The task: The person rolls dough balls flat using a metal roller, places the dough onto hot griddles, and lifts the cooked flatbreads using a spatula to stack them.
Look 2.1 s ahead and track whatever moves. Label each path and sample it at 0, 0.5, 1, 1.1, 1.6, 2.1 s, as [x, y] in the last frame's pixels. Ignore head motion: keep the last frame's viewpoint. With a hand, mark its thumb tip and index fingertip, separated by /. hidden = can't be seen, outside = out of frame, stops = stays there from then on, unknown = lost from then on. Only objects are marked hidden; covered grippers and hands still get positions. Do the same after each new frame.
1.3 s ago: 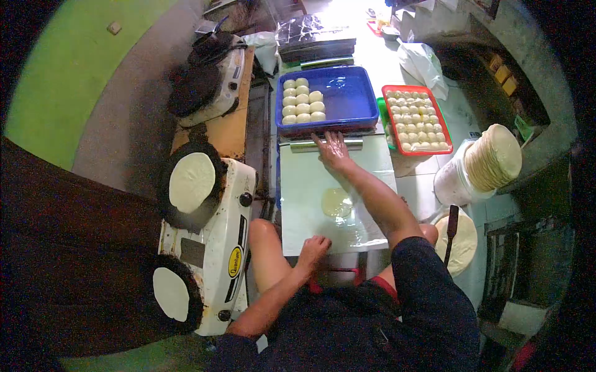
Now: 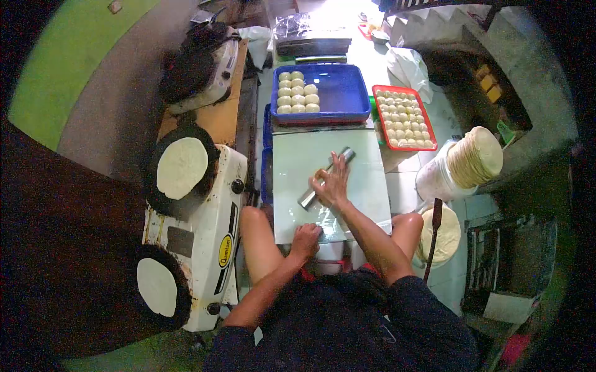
metal rolling pin: [327, 178] [329, 182] [327, 177] [326, 177] [335, 187] [335, 174]
right hand: [315, 177]/[317, 161] [320, 185]/[320, 169] [321, 174]/[323, 167] [319, 171]/[321, 153] [318, 200]/[310, 189] [334, 183]/[322, 167]

